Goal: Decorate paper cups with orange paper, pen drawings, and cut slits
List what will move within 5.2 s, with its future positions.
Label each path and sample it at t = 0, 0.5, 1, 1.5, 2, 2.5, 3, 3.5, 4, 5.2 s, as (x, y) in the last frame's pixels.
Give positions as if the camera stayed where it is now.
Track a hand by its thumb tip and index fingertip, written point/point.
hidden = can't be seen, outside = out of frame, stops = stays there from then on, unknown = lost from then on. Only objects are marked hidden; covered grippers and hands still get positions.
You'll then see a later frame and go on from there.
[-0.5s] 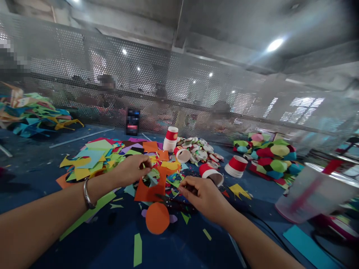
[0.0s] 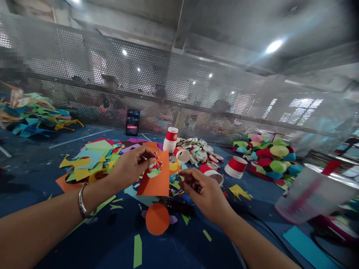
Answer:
orange paper piece: (155, 177) (161, 181) (171, 184) (159, 170) (162, 167) (167, 164) (165, 162) (166, 163) (171, 168) (173, 169)
black thread snips: (179, 205) (179, 205) (179, 205) (172, 200) (170, 200) (175, 199) hidden hidden hidden hidden
left hand: (156, 160)/(154, 159) (156, 163)/(157, 162) (163, 165)/(161, 161) (154, 163)/(150, 150) (155, 161)/(158, 157) (157, 165)/(160, 152) (156, 163)/(157, 150) (158, 163)/(158, 150) (162, 169)/(164, 155) (163, 172)/(162, 154)
right hand: (182, 183)/(179, 177) (183, 179)/(179, 172) (179, 179)/(183, 187) (177, 199)/(177, 200) (185, 210)/(181, 208) (188, 211)/(185, 205) (178, 186)/(184, 188) (183, 177)/(186, 178) (181, 179)/(182, 185) (181, 179)/(187, 188)

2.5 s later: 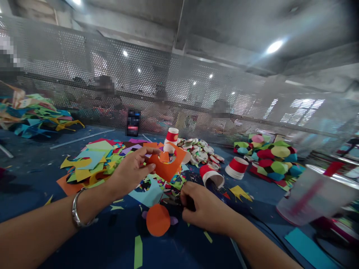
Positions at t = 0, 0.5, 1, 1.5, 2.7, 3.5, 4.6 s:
orange paper piece: (167, 165) (166, 163) (167, 163) (172, 169) (174, 170) (168, 176) (175, 185)
left hand: (158, 165)/(161, 153) (157, 164)/(158, 150) (158, 164)/(158, 151) (162, 170)/(164, 156) (164, 173)/(162, 155) (164, 176)/(161, 156) (173, 187)/(167, 162)
right hand: (189, 212)/(186, 206) (179, 187)/(184, 189) (184, 177)/(187, 179) (182, 180)/(183, 186) (182, 180)/(188, 189) (180, 183)/(183, 190) (178, 185)/(181, 192)

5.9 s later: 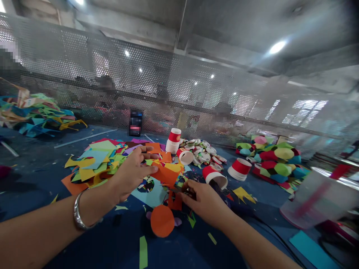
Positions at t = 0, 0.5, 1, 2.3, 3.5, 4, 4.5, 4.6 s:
orange paper piece: (165, 176) (170, 182) (173, 180) (177, 186) (177, 188) (178, 190) (180, 184) (179, 183)
black thread snips: hidden (183, 202) (182, 202) (189, 208) stops
left hand: (159, 166)/(154, 150) (164, 172)/(161, 152) (179, 183)/(174, 179) (178, 190)/(178, 191) (183, 200)/(179, 193) (182, 201)/(179, 194) (184, 189)/(179, 191) (183, 187)/(177, 189)
right hand: (181, 193)/(184, 194) (187, 192)/(180, 176) (184, 196)/(177, 193) (184, 185)/(186, 189) (184, 183)/(186, 191) (186, 183)/(188, 191) (183, 187)/(187, 192) (182, 189)/(185, 192)

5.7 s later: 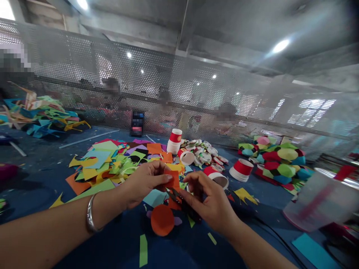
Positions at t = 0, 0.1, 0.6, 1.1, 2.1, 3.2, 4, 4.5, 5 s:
orange paper piece: (171, 179) (171, 180) (176, 185) (179, 186) (179, 188) (177, 188) (167, 172) (164, 167) (164, 170)
black thread snips: (183, 203) (183, 204) (187, 207) (188, 208) (188, 209) (188, 208) (180, 198) (184, 193) (190, 192)
left hand: (176, 178)/(170, 175) (177, 178)/(170, 176) (178, 184)/(182, 182) (180, 190)/(183, 187) (176, 190)/(181, 190) (180, 184)/(179, 183) (170, 170)/(167, 169) (165, 168)/(165, 166) (164, 169)/(163, 172)
right hand: (181, 191)/(183, 183) (182, 192)/(181, 185) (185, 190)/(185, 193) (186, 187)/(187, 191) (185, 189)/(186, 193) (182, 189)/(184, 199) (180, 205)/(183, 206) (186, 198)/(188, 201) (190, 186)/(190, 190)

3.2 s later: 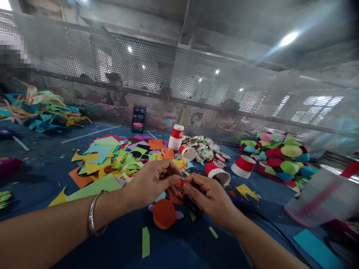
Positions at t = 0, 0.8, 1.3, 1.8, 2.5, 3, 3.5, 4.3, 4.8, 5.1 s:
orange paper piece: (179, 183) (169, 167) (166, 162) (166, 165) (166, 163) (171, 169) (174, 175) (175, 179) stops
black thread snips: (190, 203) (182, 193) (186, 188) (192, 187) (190, 187) (191, 184) (191, 187) (188, 185) stops
left hand: (183, 179)/(182, 178) (173, 165)/(170, 164) (167, 163)/(167, 161) (166, 164)/(165, 167) (165, 162)/(164, 164) (177, 174)/(175, 171) (181, 179)/(174, 168) (182, 181)/(172, 171) stops
right hand: (184, 184)/(186, 194) (181, 200)/(185, 201) (188, 193)/(190, 196) (192, 181)/(192, 185) (190, 184)/(190, 188) (191, 181)/(192, 186) (189, 174)/(189, 191) (188, 176)/(190, 195) stops

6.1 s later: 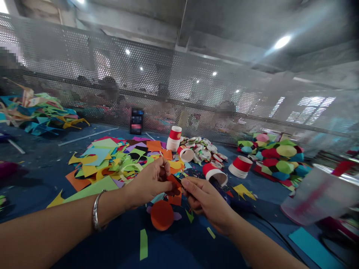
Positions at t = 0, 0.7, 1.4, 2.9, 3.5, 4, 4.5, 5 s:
orange paper piece: (174, 183) (173, 181) (175, 188) (166, 162) (168, 165) (173, 173) stops
black thread snips: (182, 185) (186, 174) (187, 177) (183, 177) (183, 180) (186, 184) stops
left hand: (178, 188)/(168, 173) (176, 186)/(173, 173) (177, 191)/(175, 189) (168, 166)/(165, 164) (172, 168)/(167, 165) (176, 177)/(173, 167) (178, 177)/(173, 172) (177, 178)/(174, 172)
right hand: (182, 178)/(188, 195) (188, 172)/(192, 187) (180, 184)/(184, 186) (185, 175)/(181, 192) (185, 175)/(180, 192) (186, 175)/(185, 196) (185, 174)/(187, 195) (184, 175)/(187, 196)

